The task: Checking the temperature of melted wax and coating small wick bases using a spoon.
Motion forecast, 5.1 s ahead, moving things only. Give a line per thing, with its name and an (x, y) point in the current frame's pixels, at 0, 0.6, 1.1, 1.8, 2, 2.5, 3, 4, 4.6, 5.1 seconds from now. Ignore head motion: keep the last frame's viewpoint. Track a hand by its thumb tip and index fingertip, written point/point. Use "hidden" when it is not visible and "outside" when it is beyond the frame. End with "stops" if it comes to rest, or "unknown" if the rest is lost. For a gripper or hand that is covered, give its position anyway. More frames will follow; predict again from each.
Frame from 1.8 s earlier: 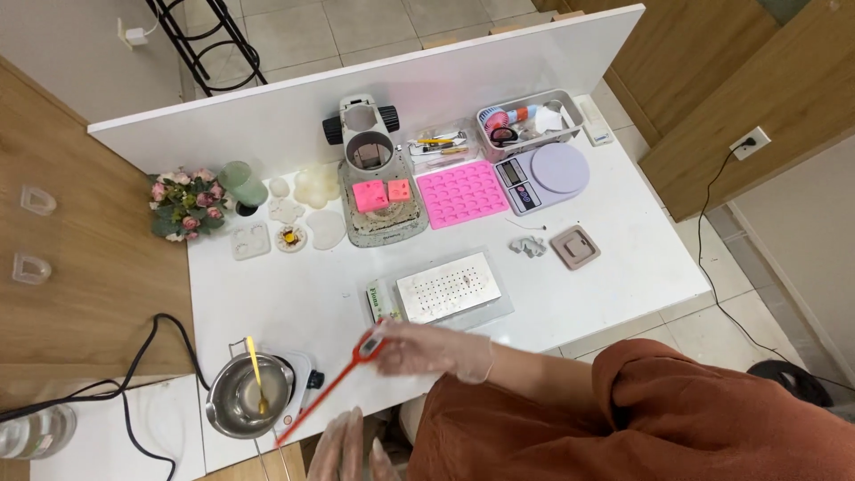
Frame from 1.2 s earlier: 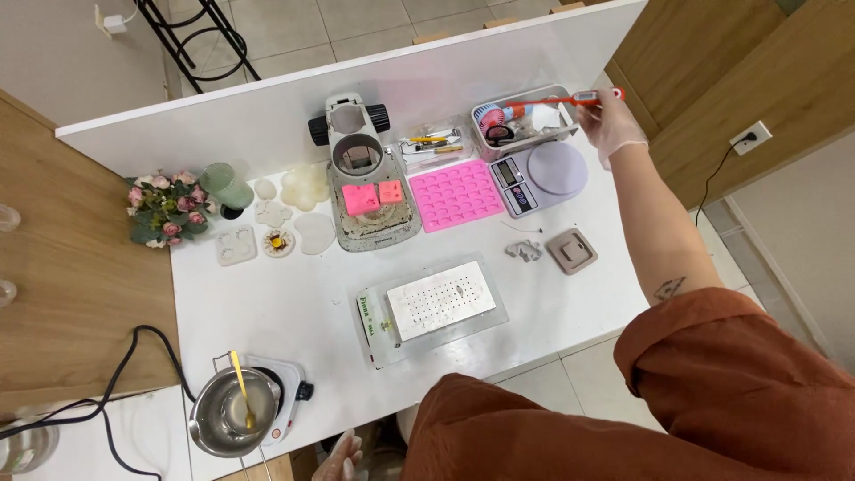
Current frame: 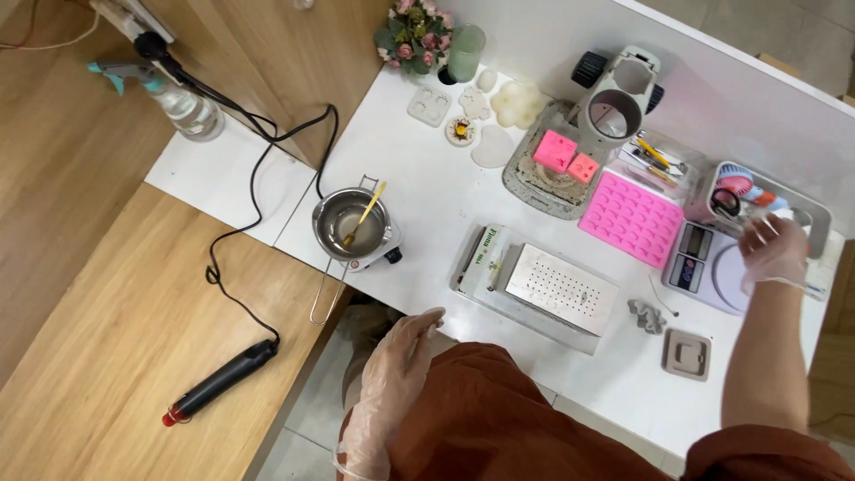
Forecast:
small salmon-pink silicone mold: (583, 167) (584, 164) (596, 162) (598, 208) (585, 174) (594, 174) stops
irregular grey silicone mold: (647, 315) hidden hidden hidden hidden hidden (633, 310) (564, 270) (563, 268) (558, 267)
left hand: (432, 334)/(441, 312) (418, 326)/(426, 306) (423, 324)/(432, 305) (433, 338)/(443, 321) (416, 334)/(425, 317) (400, 328)/(409, 317) (443, 336)/(452, 320) (346, 330)/(356, 305) (305, 306)/(304, 284) (350, 270)/(362, 271)
right hand: (785, 221)/(770, 215) (582, 178)/(602, 141) (590, 164)/(599, 170) (589, 221)/(609, 191) (582, 187)/(594, 158) (622, 196)/(642, 173) (661, 332)/(684, 326) (560, 265)/(592, 274) (559, 257)/(579, 279) (552, 259)/(580, 267)

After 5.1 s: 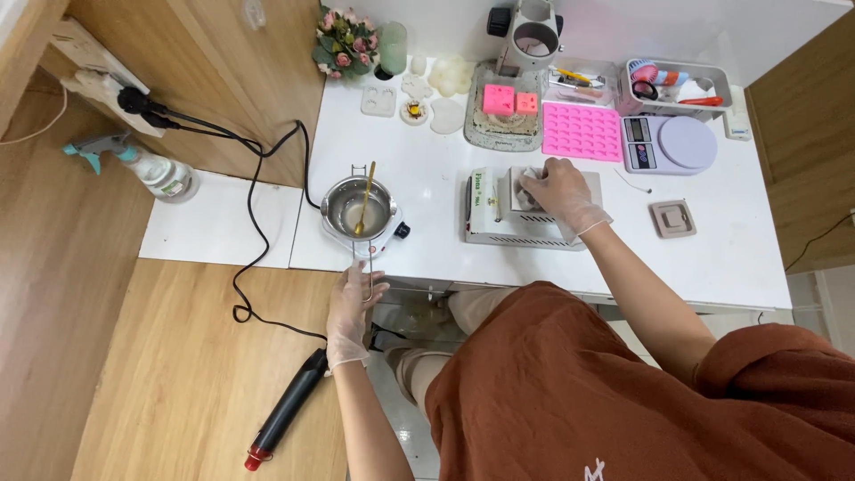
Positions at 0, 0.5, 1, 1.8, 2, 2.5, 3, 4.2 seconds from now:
steel melting pot with wire handle: (358, 208) (361, 222) (451, 180) (530, 157) (526, 159) (523, 158) (518, 166) (502, 172)
long gold spoon: (366, 198) (366, 198) (453, 172) (551, 172) (550, 171) (539, 180) (546, 182) (563, 191)
left hand: (357, 263)/(366, 264) (371, 264)/(380, 281) (450, 257)/(449, 285) (517, 245)/(517, 269) (515, 244)/(513, 266) (515, 238)/(510, 260) (512, 243)/(507, 265) (498, 244)/(494, 266)
right hand: (522, 183)/(546, 181) (548, 184)/(564, 168) (519, 167)/(508, 147) (592, 153)/(573, 167) (593, 145)/(573, 160) (581, 152)/(564, 168) (585, 156)/(569, 170) (601, 164)/(588, 178)

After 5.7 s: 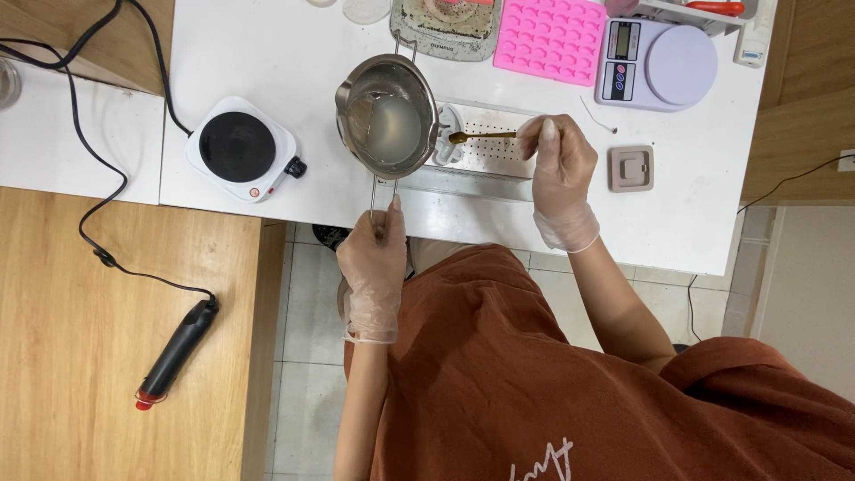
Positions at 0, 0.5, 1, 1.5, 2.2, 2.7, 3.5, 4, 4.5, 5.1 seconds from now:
steel melting pot with wire handle: (387, 116) (390, 118) (396, 117) (402, 118) (397, 122) (391, 124) (391, 124) (393, 124) (405, 122) (405, 124)
long gold spoon: (497, 135) (491, 142) (484, 115) (456, 127) (468, 124) (499, 131) (497, 136) (502, 130) (468, 125) (466, 131)
right hand: (545, 121)/(529, 137) (539, 131)/(520, 143) (553, 97)/(526, 110) (510, 104)/(489, 119) (526, 94)/(505, 112) (559, 106)/(535, 123) (543, 132)/(529, 143) (555, 117)/(535, 131) (525, 104)/(504, 117) (523, 101)/(501, 119)

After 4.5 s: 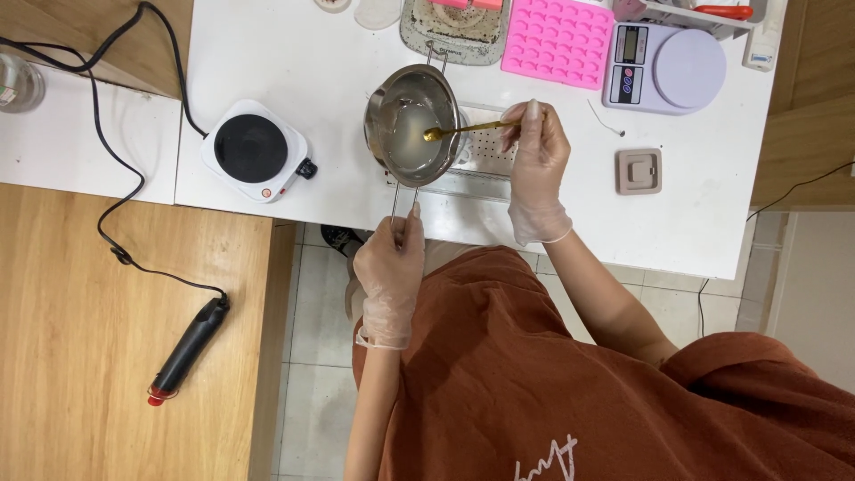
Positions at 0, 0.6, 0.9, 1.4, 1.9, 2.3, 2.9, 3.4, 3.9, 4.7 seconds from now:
long gold spoon: (474, 128) (472, 134) (493, 132) (505, 136) (501, 142) (497, 143) (464, 138) (472, 140) (502, 136) (492, 152)
right hand: (532, 108)/(511, 120) (530, 104)/(508, 123) (552, 103)/(530, 121) (566, 115)/(544, 132) (545, 139)/(534, 151) (547, 135)/(531, 148) (514, 119)/(495, 131) (524, 112)/(505, 130) (559, 110)/(536, 127) (529, 155)/(523, 165)

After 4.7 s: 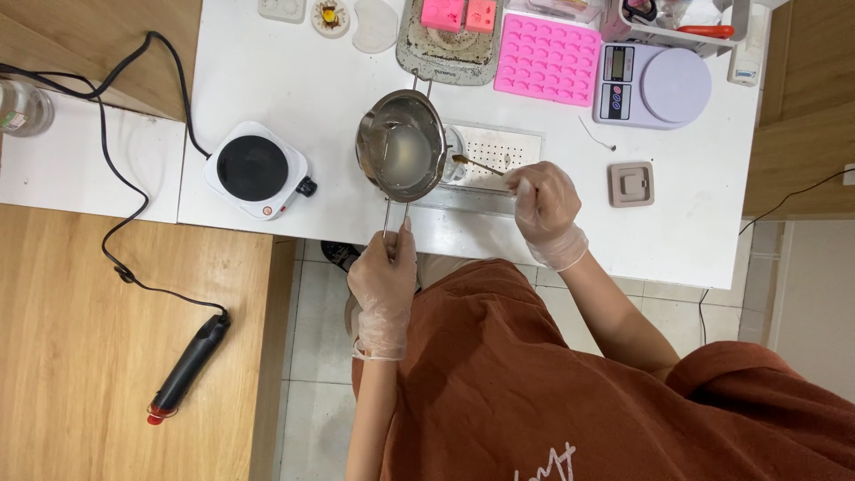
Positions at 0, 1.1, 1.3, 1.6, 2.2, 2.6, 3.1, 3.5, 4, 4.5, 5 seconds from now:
long gold spoon: (489, 168) (458, 159) (467, 155) (490, 150) (498, 159) (485, 170) (486, 142) (458, 153) (487, 146) (501, 153) (491, 162)
right hand: (523, 171)/(518, 180) (508, 132)/(491, 149) (522, 128)/(502, 145) (550, 126)/(529, 142) (546, 141)/(528, 156) (512, 175)/(512, 185) (545, 127)/(524, 140) (508, 130)/(491, 145) (545, 122)/(524, 139) (559, 135)/(539, 149) (529, 167)/(523, 178)

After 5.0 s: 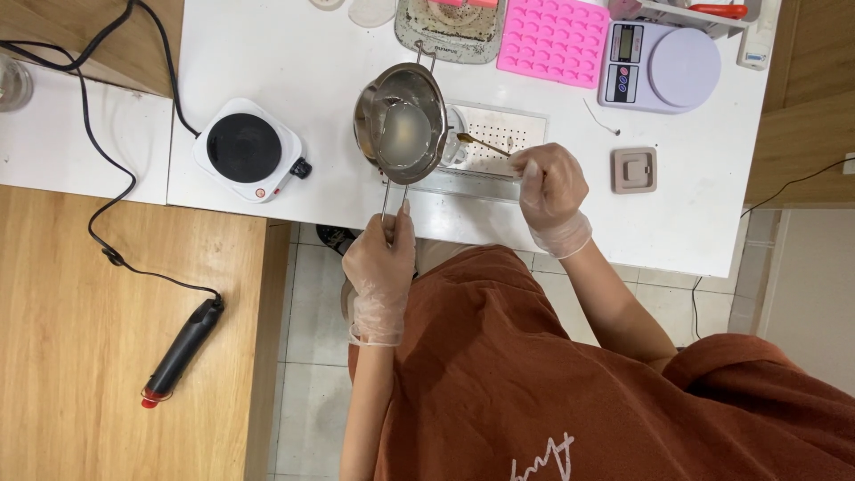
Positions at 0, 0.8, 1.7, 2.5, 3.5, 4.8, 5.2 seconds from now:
long gold spoon: (492, 147) (460, 136) (501, 136) (492, 146) (473, 132) (487, 155) (492, 133)
right hand: (532, 153)/(525, 164) (508, 113)/(491, 128) (562, 113)/(540, 130) (534, 142)/(523, 154) (528, 107)/(506, 124) (525, 161)/(521, 172) (555, 118)/(532, 133)

